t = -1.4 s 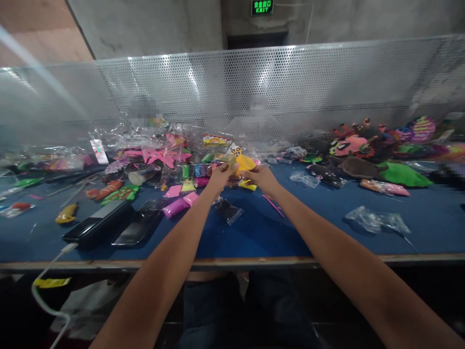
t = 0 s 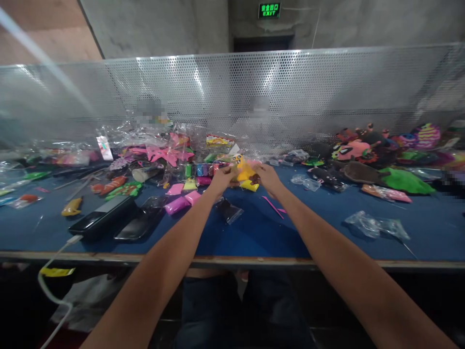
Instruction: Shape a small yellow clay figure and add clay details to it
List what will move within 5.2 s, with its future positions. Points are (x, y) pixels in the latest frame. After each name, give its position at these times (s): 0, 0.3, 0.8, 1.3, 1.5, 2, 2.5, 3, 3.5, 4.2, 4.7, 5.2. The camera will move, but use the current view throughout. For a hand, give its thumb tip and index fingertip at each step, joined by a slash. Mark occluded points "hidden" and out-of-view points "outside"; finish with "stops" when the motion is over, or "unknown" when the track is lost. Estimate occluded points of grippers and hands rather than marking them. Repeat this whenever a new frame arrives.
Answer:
yellow clay figure with spotted head: (243, 169) (237, 162) (238, 164) (242, 161) (242, 160) (221, 149) (210, 147) (230, 158) (228, 158) (226, 157) (232, 162) (239, 170)
small yellow clay piece: hidden hidden hidden hidden hidden (248, 182) (254, 178) (261, 174) (255, 181) (256, 173) (258, 167) (265, 161)
left hand: (244, 169)/(242, 170) (238, 163)/(236, 164) (240, 164)/(237, 165) (242, 165)/(242, 164) (241, 165)/(242, 165) (222, 154)/(219, 153) (212, 151)/(209, 153) (232, 162)/(227, 160) (230, 163)/(226, 160) (228, 163)/(224, 159) (234, 166)/(230, 165) (238, 172)/(234, 169)
right hand: (246, 165)/(247, 172) (238, 178)/(240, 181) (241, 176)/(243, 177) (244, 174)/(243, 175) (243, 174)/(242, 175) (245, 182)/(240, 181) unknown

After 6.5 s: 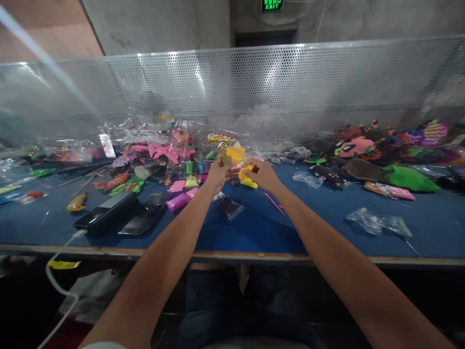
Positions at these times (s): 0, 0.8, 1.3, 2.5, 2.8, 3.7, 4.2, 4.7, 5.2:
yellow clay figure with spotted head: (233, 154) (240, 167) (236, 161) (238, 156) (238, 156) (236, 156) (231, 154) (234, 154) (240, 158)
small yellow clay piece: (247, 170) (263, 157) (269, 158) (247, 166) (246, 168) hidden hidden hidden hidden
left hand: (237, 162)/(233, 158) (242, 173)/(238, 168) (240, 166)/(234, 164) (247, 168)/(238, 161) (247, 168)/(239, 160) (244, 164)/(236, 158) (241, 161)/(232, 156) (241, 161)/(235, 156) (241, 161)/(239, 159)
right hand: (244, 172)/(243, 170) (258, 156)/(263, 154) (263, 161)/(269, 154) (245, 164)/(248, 160) (247, 160)/(249, 161) (238, 172)/(242, 165) (241, 167)/(245, 163) (242, 167)/(244, 165) (242, 167)/(244, 170)

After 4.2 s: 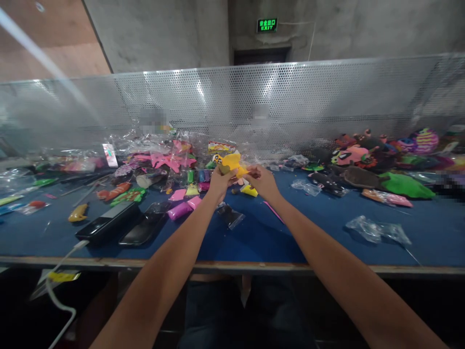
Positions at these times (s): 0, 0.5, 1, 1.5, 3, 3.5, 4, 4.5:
yellow clay figure with spotted head: (231, 163) (234, 163) (240, 167) (240, 169) (244, 162) (244, 160) (244, 158) (242, 156)
left hand: (241, 169)/(232, 164) (241, 170)/(235, 165) (241, 170)/(239, 167) (242, 170)/(240, 170) (249, 179)/(243, 182) (244, 172)/(240, 174) (246, 172)/(245, 174) (242, 166)/(242, 170)
right hand: (242, 176)/(245, 171) (242, 175)/(244, 174) (242, 175)/(244, 178) (239, 177)/(243, 182) (242, 173)/(246, 176) (241, 175)/(246, 177) (245, 171)/(243, 175) (241, 174)/(239, 177)

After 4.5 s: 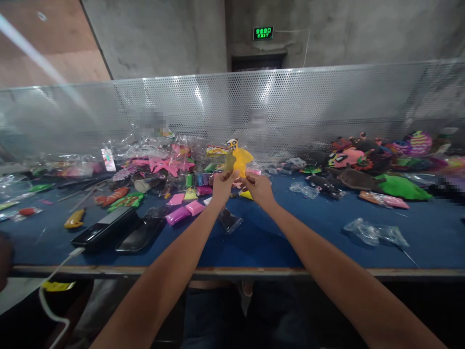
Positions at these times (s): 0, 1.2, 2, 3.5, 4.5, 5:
yellow clay figure with spotted head: (240, 160) (241, 163) (237, 170) (232, 168) (239, 166) (241, 167)
left hand: (241, 171)/(240, 174) (246, 176)/(241, 177) (236, 167)/(236, 169) (232, 165)/(227, 171) (245, 179)/(238, 171) (243, 177)/(239, 169)
right hand: (239, 178)/(238, 181) (245, 170)/(244, 173) (245, 172)/(245, 178) (237, 182)/(238, 176) (240, 177)/(243, 179) (240, 177)/(244, 180)

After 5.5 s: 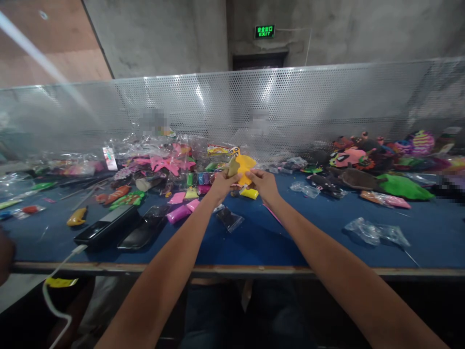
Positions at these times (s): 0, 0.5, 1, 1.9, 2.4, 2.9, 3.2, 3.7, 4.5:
yellow clay figure with spotted head: (244, 165) (246, 163) (248, 162) (247, 164) (245, 165) (233, 166) (233, 165) (232, 164) (236, 166)
left hand: (246, 176)/(242, 173) (247, 179)/(242, 176) (246, 176)/(241, 175) (243, 172)/(239, 177) (243, 171)/(241, 176) (233, 166)/(230, 165) (233, 166)/(230, 166) (233, 165)/(229, 165) (240, 169)/(233, 167)
right hand: (243, 172)/(246, 175) (246, 171)/(250, 169) (242, 174)/(247, 170) (240, 175)/(246, 176) (239, 176)/(244, 174) (236, 183)/(237, 175) (239, 179)/(239, 174) (244, 173)/(246, 173) (241, 173)/(242, 177)

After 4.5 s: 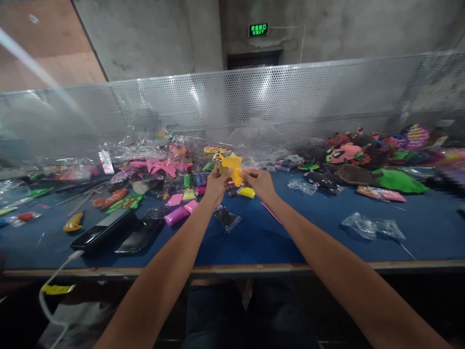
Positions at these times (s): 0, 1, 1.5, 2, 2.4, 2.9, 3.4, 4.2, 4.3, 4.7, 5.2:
yellow clay figure with spotted head: (232, 166) (236, 169) (236, 170) (234, 170) (236, 171) (234, 171) (210, 168) (227, 174) stops
left hand: (236, 169)/(230, 167) (237, 171)/(231, 167) (235, 170)/(231, 166) (233, 169)/(230, 165) (236, 170)/(231, 168) (233, 168)/(227, 166) (208, 165)/(218, 161) (222, 166)/(226, 165) (223, 166)/(227, 166) (224, 165)/(226, 166) (222, 165)/(222, 166)
right hand: (238, 172)/(239, 176) (231, 186)/(238, 187) (230, 186)/(234, 189) (231, 186)/(235, 191) (230, 191)/(234, 192) (229, 192)/(232, 186) (237, 181)/(234, 179) (232, 185)/(229, 175) (231, 188)/(229, 175) (231, 186)/(229, 177) (233, 181)/(232, 175)

